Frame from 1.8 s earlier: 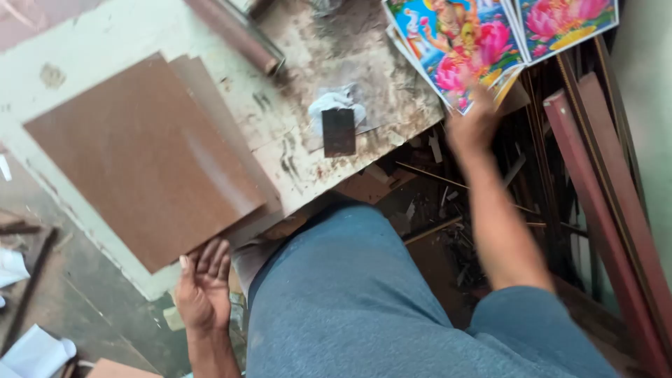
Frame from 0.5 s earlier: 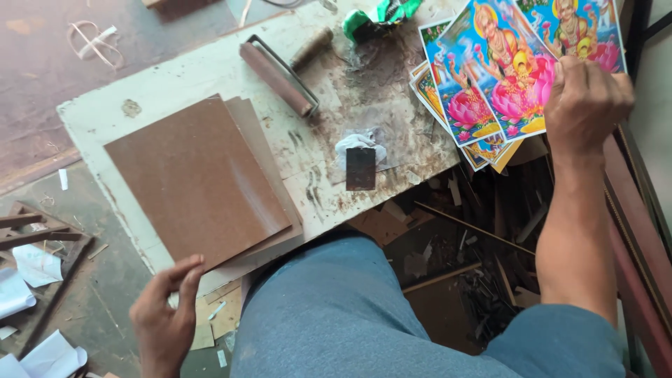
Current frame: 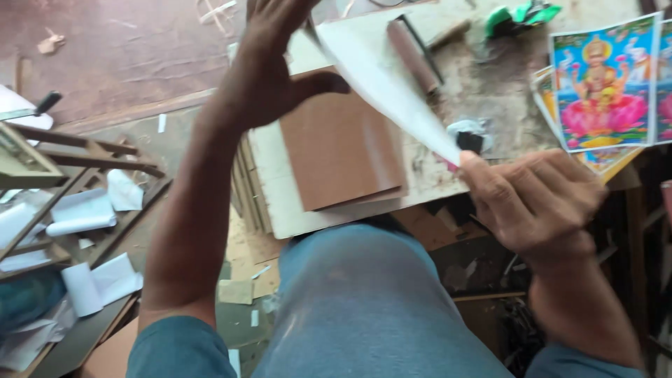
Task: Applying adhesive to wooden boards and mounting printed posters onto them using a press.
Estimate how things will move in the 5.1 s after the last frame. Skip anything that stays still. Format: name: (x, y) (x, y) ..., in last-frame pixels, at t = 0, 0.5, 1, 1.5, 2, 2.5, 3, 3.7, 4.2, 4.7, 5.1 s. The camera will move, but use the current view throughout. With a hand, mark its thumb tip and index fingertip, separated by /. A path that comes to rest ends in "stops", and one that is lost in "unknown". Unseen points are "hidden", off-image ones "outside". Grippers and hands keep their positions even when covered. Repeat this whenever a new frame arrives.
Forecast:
colorful goddess poster: (386, 89) (260, 120) (281, 100) (276, 80) (279, 75) (292, 83) (297, 95) (293, 97) stops
left hand: (348, 83)/outside (266, 38)/(266, 48) (282, 44)/(284, 46) (269, 39)/(272, 39) (274, 38)/(278, 39) (291, 34)/(292, 37) (304, 40)/(299, 44) (314, 41)/(312, 42) stops
right hand: (461, 157)/(463, 152) (326, 162)/(326, 161) (344, 151)/(344, 151) (332, 51)/(341, 53) (386, 97)/(392, 109) (412, 147)/(415, 151) (349, 159)/(355, 156) (354, 152)/(356, 155) (358, 151)/(364, 151) stops

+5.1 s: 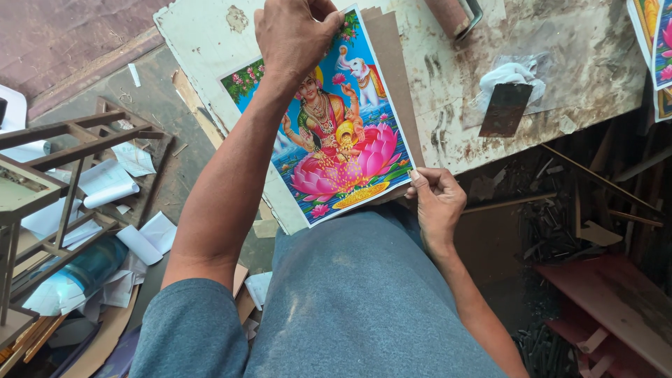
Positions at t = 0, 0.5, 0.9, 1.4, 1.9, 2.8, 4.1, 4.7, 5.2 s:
colorful goddess poster: (317, 118) (319, 116) (319, 116) (324, 118) (325, 117) (333, 116) (325, 151) (337, 152) (337, 141)
hand roller with wooden handle: (455, 16) (455, 16) (455, 16) (455, 16) (455, 16) (455, 16) (455, 16) (480, 12) (429, 200)
left hand: (336, 14)/(329, 15) (337, 13)/(330, 14) (341, 13)/(332, 14) (353, 11)/(343, 8) (353, 10)/(339, 11) (280, 176)/(267, 170) (298, 211)/(294, 213) (283, 167)/(273, 164) (282, 157)/(271, 154)
right hand: (416, 172)/(416, 172) (417, 172)/(417, 171) (416, 172)/(416, 172) (417, 173)/(417, 173) (419, 171)/(420, 172) (419, 171)/(422, 168) (523, 40)/(510, 53) outside (423, 173)/(424, 170)

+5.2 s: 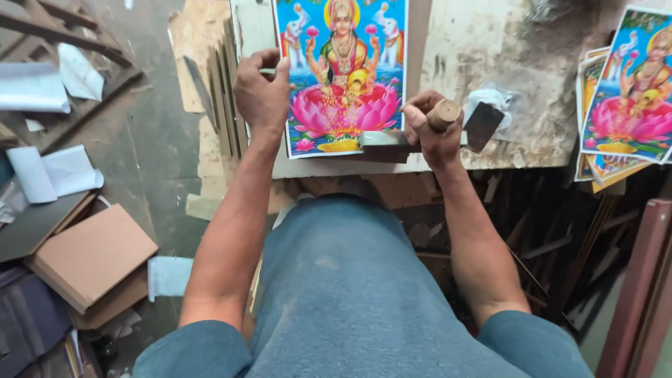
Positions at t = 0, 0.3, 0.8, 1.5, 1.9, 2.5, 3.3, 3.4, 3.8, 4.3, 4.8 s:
colorful goddess poster: (341, 65) (345, 59) (372, 72) stops
hand roller with wooden handle: (404, 140) (401, 86) (410, 107) (407, 124) outside (380, 161) (368, 168) (369, 185) (368, 149) (356, 11) (363, 175)
left hand: (286, 58)/(276, 53) (289, 49)/(283, 54) (296, 89)/(290, 72) (331, 151)/(303, 103) (336, 152)/(311, 106) (331, 172)/(307, 123) (336, 177)/(302, 122) (329, 179)/(303, 128) (340, 188)/(295, 119) (344, 156)/(299, 102) (307, 184)/(261, 122)
right hand: (409, 107)/(410, 108) (419, 45)/(424, 53) (430, 82)/(434, 79) (417, 90)/(422, 91) outside (385, 129)/(390, 136) (374, 144)/(377, 150) (371, 166)/(374, 174) (371, 119)/(375, 122) outside (351, 152)/(355, 156)

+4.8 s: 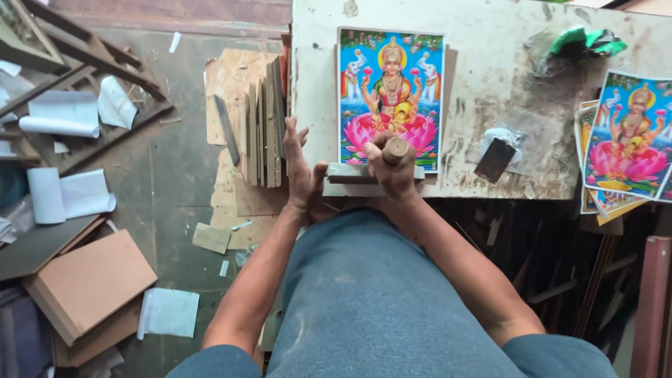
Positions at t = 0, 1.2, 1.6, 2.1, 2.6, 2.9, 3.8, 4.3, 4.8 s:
colorful goddess poster: (391, 101) (391, 101) (391, 101) (391, 101) (391, 101) (391, 101) (419, 125) (453, 131) (540, 192)
hand roller with wooden handle: (376, 171) (421, 4) (462, 18) (439, 19) (355, 31) (354, 60) (511, 85) (511, 85) hidden
left hand: (330, 169)/(290, 119) (369, 109)/(334, 73) (364, 116)/(329, 82) (364, 115)/(336, 81) (362, 110)/(339, 75) (362, 111)/(334, 80) (372, 136)/(352, 136) (420, 159)/(412, 161) (532, 257)/(515, 240)
right hand: (368, 146)/(372, 150) outside outside/(485, 2) outside/(458, 6) (339, 7)/(345, 19) (351, 31)/(357, 43) (525, 44)/(556, 30) (516, 141)/(517, 120) (593, 211)/(578, 201)

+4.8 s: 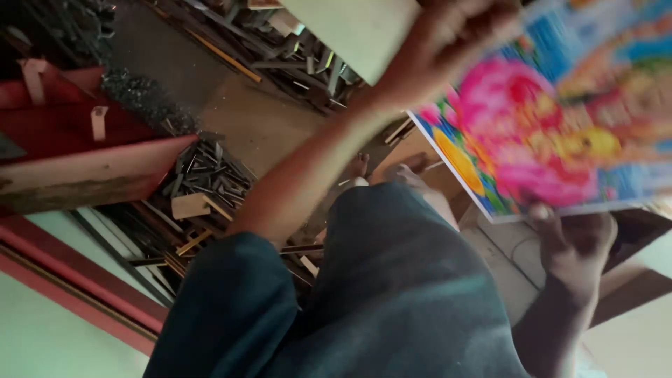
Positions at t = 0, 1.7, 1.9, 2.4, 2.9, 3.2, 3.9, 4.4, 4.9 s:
colorful goddess poster: (572, 110) (344, 20) outside outside outside outside outside outside outside
metal press crank handle: hidden hidden (527, 40) outside outside outside outside outside outside
left hand: (498, 32)/(516, 23) (263, 64)/(261, 46) (271, 47)/(266, 29) outside outside outside outside outside outside
right hand: (536, 203)/(547, 188) (562, 11)/outside outside/(506, 2) outside outside outside outside outside outside

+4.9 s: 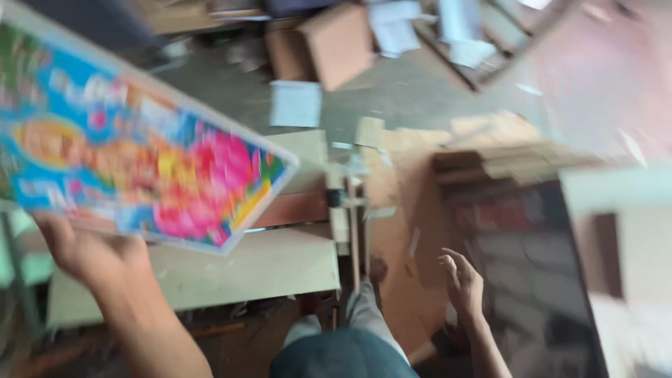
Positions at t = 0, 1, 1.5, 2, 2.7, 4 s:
colorful goddess poster: (121, 152) outside outside outside outside outside
left hand: (52, 196)/(63, 149) (379, 292)/(390, 295) (307, 261)/(300, 242) (305, 252)/(298, 238) (524, 336)/(546, 331) (614, 363)/outside
right hand: (447, 251)/(446, 241) outside outside unknown

